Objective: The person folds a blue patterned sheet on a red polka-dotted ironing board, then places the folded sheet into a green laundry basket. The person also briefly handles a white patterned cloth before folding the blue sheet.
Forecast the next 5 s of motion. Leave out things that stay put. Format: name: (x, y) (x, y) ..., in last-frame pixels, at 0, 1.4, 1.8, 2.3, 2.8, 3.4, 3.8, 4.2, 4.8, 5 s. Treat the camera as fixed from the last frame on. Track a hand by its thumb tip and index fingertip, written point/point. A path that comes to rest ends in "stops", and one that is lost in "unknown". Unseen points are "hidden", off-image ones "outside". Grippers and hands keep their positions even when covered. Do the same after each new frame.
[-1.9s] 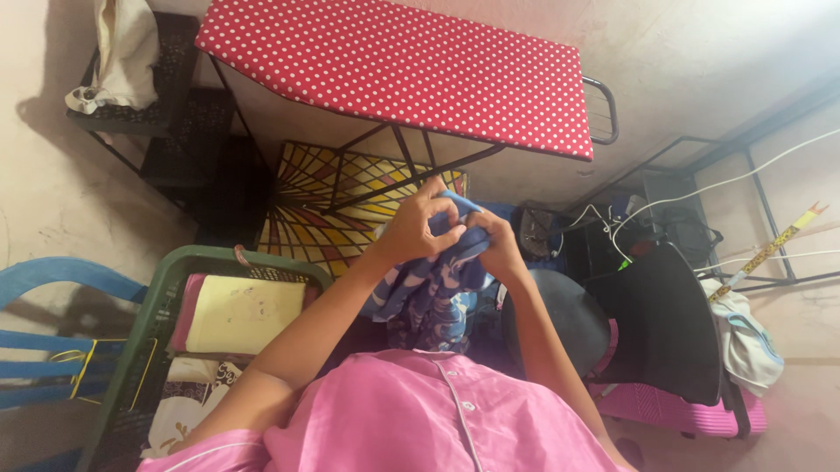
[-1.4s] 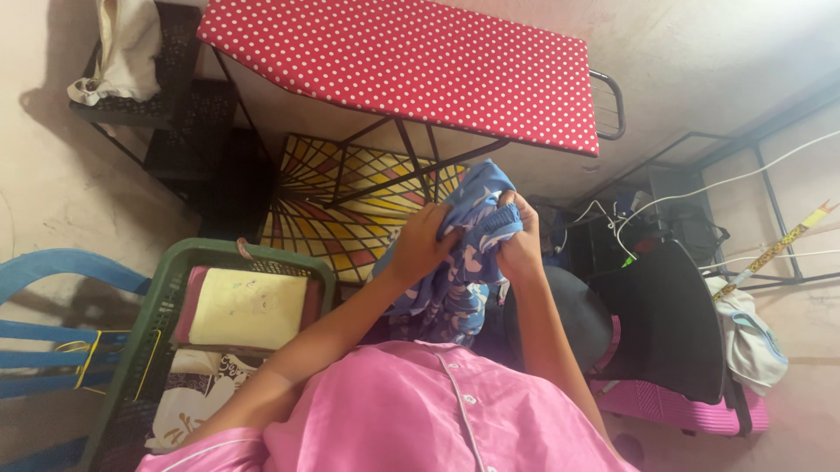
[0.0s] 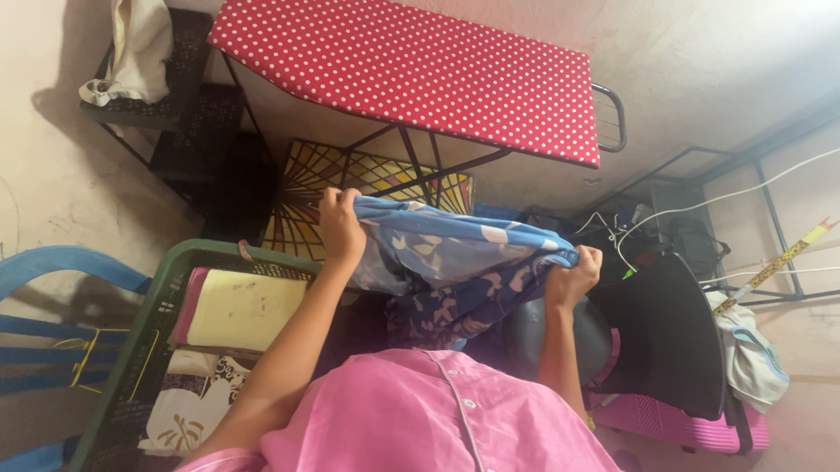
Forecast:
blue leaf-patterned sheet: (453, 262) (432, 282) (432, 282) (431, 278) (421, 299) (433, 294) (429, 291) (414, 287) (443, 280) (427, 292)
left hand: (365, 215)/(360, 196) (459, 266)/(460, 227) (457, 268)/(459, 248) (425, 213)/(421, 202) (436, 254)/(427, 266) (444, 221)/(464, 244) (441, 237)/(444, 251) (386, 220)/(385, 230) (450, 271)/(449, 196) (445, 261)/(448, 239)
right hand: (566, 251)/(569, 244) (462, 257)/(466, 242) (456, 255)/(465, 237) (446, 255)/(445, 237) (444, 285)/(417, 280) (459, 257)/(446, 238) (437, 281)/(432, 244) (432, 303)/(419, 282) (472, 255)/(460, 236) (454, 259)/(449, 249)

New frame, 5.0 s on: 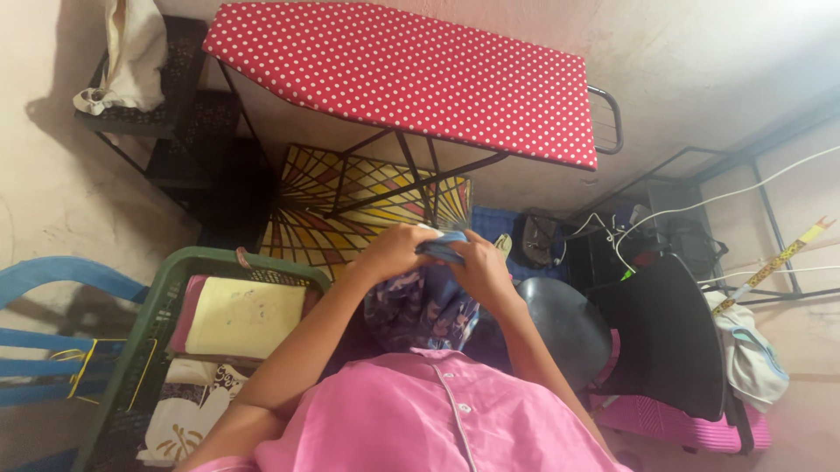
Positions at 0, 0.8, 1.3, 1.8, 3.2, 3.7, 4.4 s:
blue leaf-patterned sheet: (423, 295) (393, 266) (404, 263) (415, 265) (430, 297) (417, 276) (391, 263)
left hand: (439, 264)/(442, 241) (322, 176)/(327, 168) (305, 181)/(308, 178) (338, 201)/(315, 189) (445, 245)/(442, 236) (393, 202)/(409, 228) (255, 164)/(281, 189)
right hand: (448, 261)/(443, 251) (484, 305)/(484, 294) (508, 291)/(508, 288) (534, 286)/(539, 283) (440, 233)/(447, 228) (408, 303)/(410, 264) (474, 292)/(475, 278)

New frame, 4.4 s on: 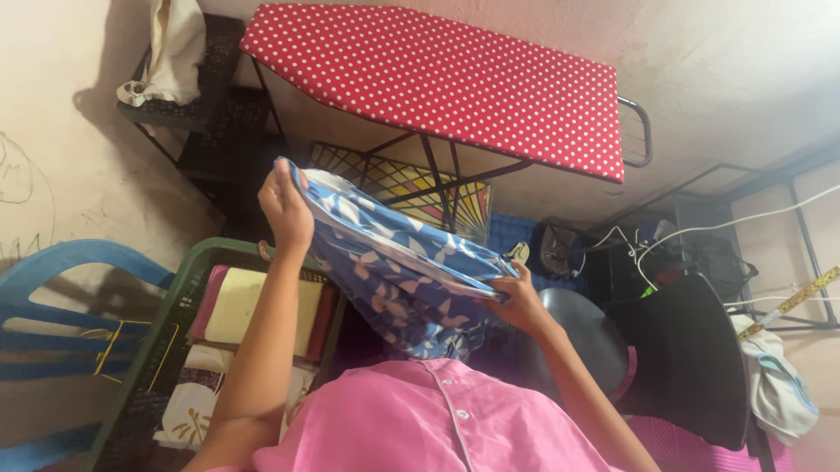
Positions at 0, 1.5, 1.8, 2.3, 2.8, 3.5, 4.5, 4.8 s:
blue leaf-patterned sheet: (404, 269) (423, 283) (419, 280) (413, 275) (422, 289) (423, 286) (406, 280) (405, 275)
left hand: (279, 163)/(302, 188) (403, 200)/(410, 228) (392, 194)/(404, 224) (319, 167)/(341, 195) (430, 212)/(424, 229) (422, 187)/(449, 207) (390, 189)/(401, 212) (361, 188)/(360, 208)
right hand: (485, 303)/(487, 289) (428, 301)/(438, 263) (438, 315)/(433, 285) (487, 292)/(490, 286) (414, 300)/(425, 264) (437, 237)/(451, 224) (424, 326)/(429, 287) (458, 321)/(458, 282)

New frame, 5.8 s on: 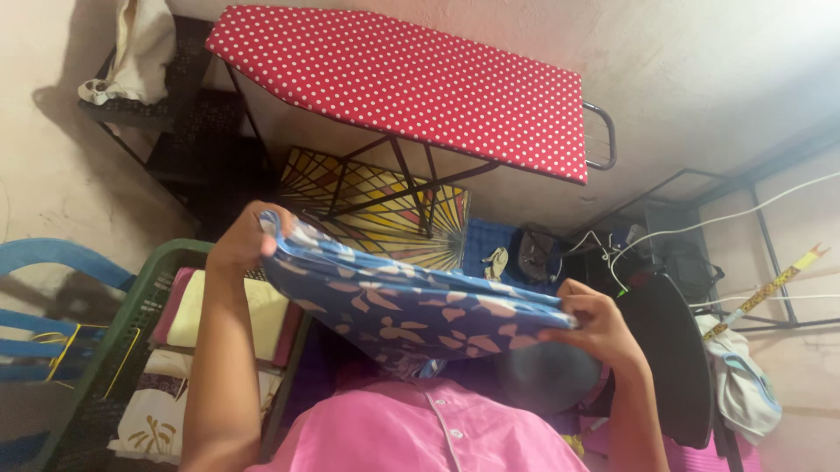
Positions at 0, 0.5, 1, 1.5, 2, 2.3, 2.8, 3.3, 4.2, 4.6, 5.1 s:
blue leaf-patterned sheet: (413, 302) (419, 303) (428, 274) (436, 278) (432, 238) (446, 252) (418, 285) (426, 272) (437, 294) (433, 286) (436, 265)
left hand: (274, 254)/(287, 237) (318, 241)/(330, 224) (314, 225)/(331, 204) (431, 296)/(419, 224) (443, 274)/(452, 264) (402, 240)/(425, 253) (397, 279)/(403, 269) (368, 208)/(368, 205) (368, 261)/(386, 259) (363, 243)/(378, 246) (329, 218)/(358, 209)
right hand: (546, 342)/(561, 325) (551, 323)/(549, 300) (562, 266)/(555, 247) (465, 250)/(458, 234) (475, 182)/(475, 151) (533, 169)/(521, 162) (477, 277)/(477, 275) (520, 268)/(510, 259) (517, 287)/(508, 266) (520, 268)/(511, 263) (559, 251)/(549, 238)

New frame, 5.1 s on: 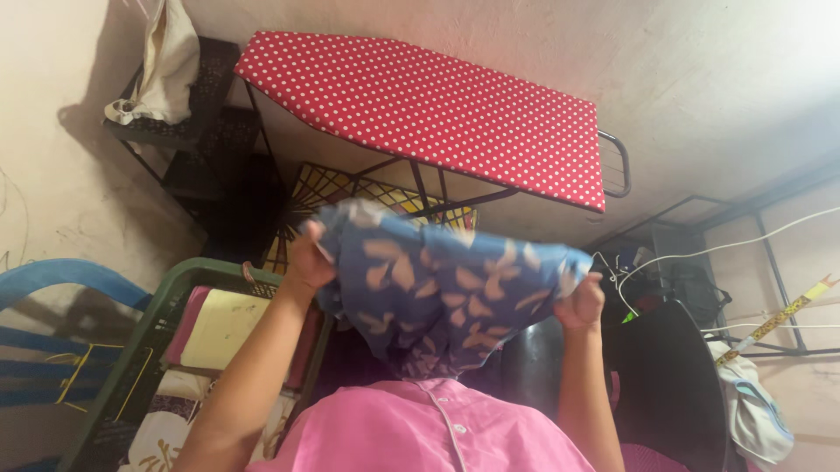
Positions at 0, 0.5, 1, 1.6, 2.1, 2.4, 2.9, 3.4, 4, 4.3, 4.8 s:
blue leaf-patterned sheet: (440, 282) (444, 266) (436, 279) (436, 250) (435, 264) (432, 284) (435, 296) (458, 293) (455, 291) (447, 284) (435, 296)
left hand: (341, 231)/(367, 225) (386, 257)/(396, 246) (364, 228)/(377, 217) (328, 143)/(335, 153) (327, 168)/(332, 186) (336, 187)/(339, 198) (378, 264)/(348, 241) (427, 261)/(420, 264) (440, 245)/(446, 260) (409, 219)/(424, 227) (387, 253)/(382, 235)
right hand: (558, 273)/(547, 260) (532, 282)/(529, 277) (559, 254)/(551, 246) (598, 205)/(584, 203) (601, 230)/(588, 233) (568, 261)/(557, 265) (551, 237)/(535, 231) (556, 235)/(538, 229) (516, 246)/(512, 237) (536, 239)/(531, 236) (564, 259)/(554, 250)

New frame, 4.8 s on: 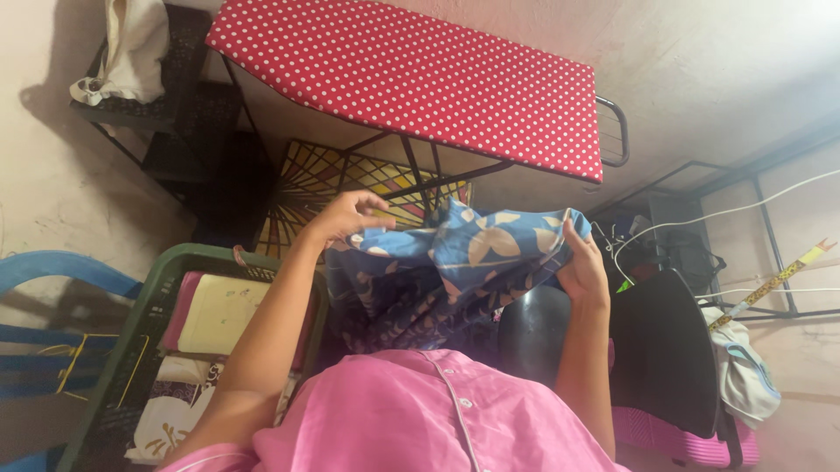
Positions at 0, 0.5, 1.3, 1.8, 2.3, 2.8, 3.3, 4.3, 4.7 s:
blue leaf-patterned sheet: (440, 266) (433, 301) (426, 287) (430, 277) (442, 287) (431, 301) (424, 274) (415, 275) (429, 266)
left hand: (389, 225)/(382, 207) (409, 273)/(420, 261) (402, 255)/(412, 250) (365, 231)/(372, 223) (338, 224)/(345, 219) (458, 260)/(466, 263) (447, 228)/(456, 221) (430, 248)/(445, 236) (426, 253)/(443, 242)
right hand: (570, 220)/(560, 212) (533, 256)/(569, 247) (494, 257)/(495, 260) (557, 248)/(545, 252) (607, 258)/(583, 263) (435, 253)/(439, 252) (416, 273)/(415, 262) (453, 272)/(437, 287) (541, 244)/(536, 233)

